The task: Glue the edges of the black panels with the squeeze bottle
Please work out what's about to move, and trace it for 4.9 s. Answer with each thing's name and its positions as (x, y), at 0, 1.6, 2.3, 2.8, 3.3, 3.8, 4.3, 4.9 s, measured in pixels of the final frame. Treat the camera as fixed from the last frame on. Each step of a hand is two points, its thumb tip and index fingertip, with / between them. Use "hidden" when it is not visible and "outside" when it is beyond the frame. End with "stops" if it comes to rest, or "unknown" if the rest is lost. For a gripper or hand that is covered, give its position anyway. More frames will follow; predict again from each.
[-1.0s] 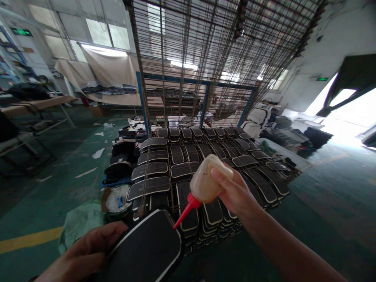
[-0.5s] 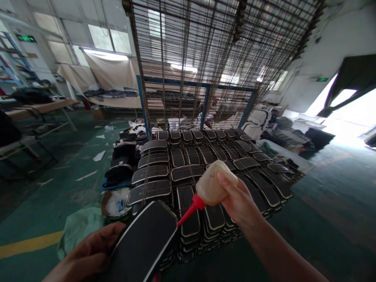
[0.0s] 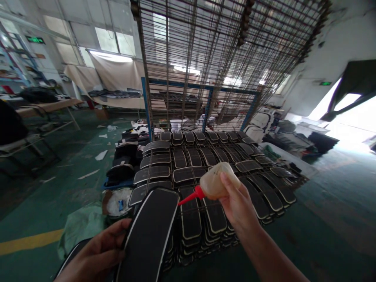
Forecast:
squeeze glue bottle with red nozzle: (215, 183) (202, 219) (200, 226) (198, 227) (193, 213) (228, 168) (173, 254) (188, 241)
black panel with white edging: (149, 235) (135, 236) (137, 232) (136, 232) (133, 228) (130, 220) (136, 231) (147, 248)
left hand: (131, 252)/(135, 223) (118, 236)/(111, 222) (119, 243)/(113, 234) (120, 244)/(113, 237) (119, 243)/(115, 233) (128, 237)/(120, 235) unknown
right hand: (222, 173)/(219, 172) (211, 215)/(212, 195) (208, 226)/(211, 200) (207, 225)/(208, 202) (200, 204)/(195, 199) (237, 165)/(235, 158) (187, 237)/(176, 229) (189, 219)/(177, 218)

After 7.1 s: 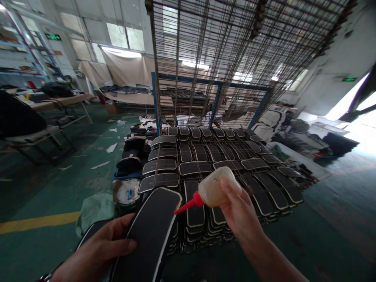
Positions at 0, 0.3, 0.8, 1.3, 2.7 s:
squeeze glue bottle with red nozzle: (216, 189) (213, 201) (208, 224) (196, 251) (191, 183)
black panel with white edging: (149, 236) (146, 243) (138, 255) hidden (153, 230)
left hand: (142, 244)/(155, 223) (145, 239)/(154, 217) (144, 229)/(150, 213) unknown
right hand: (223, 180)/(220, 177) (219, 191)/(217, 186) (217, 221)/(213, 197) (206, 258)/(204, 217) (195, 177)/(200, 170)

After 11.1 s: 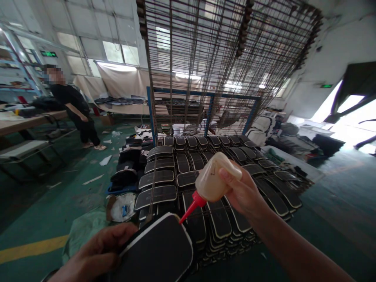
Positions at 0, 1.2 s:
squeeze glue bottle with red nozzle: (214, 179) (222, 184)
right hand: (220, 168)/(214, 161) (231, 174)/(227, 172)

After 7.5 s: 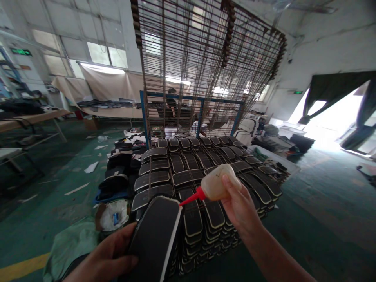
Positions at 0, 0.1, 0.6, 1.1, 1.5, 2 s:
squeeze glue bottle with red nozzle: (217, 184) (215, 185) (211, 198) (204, 212) (200, 225) (199, 231)
black panel with white edging: (154, 240) (154, 240) (151, 242) (145, 247) (138, 253) (135, 242)
left hand: (141, 258)/(149, 214) (143, 258)/(150, 213) (149, 251)/(155, 222) (148, 236)/(154, 218) (144, 228)/(146, 216) (134, 219)/(134, 214)
right hand: (224, 176)/(221, 175) (223, 177)/(220, 176) (219, 188)/(215, 184) (211, 202)/(208, 194) (207, 222)/(203, 203) (205, 229)/(201, 210)

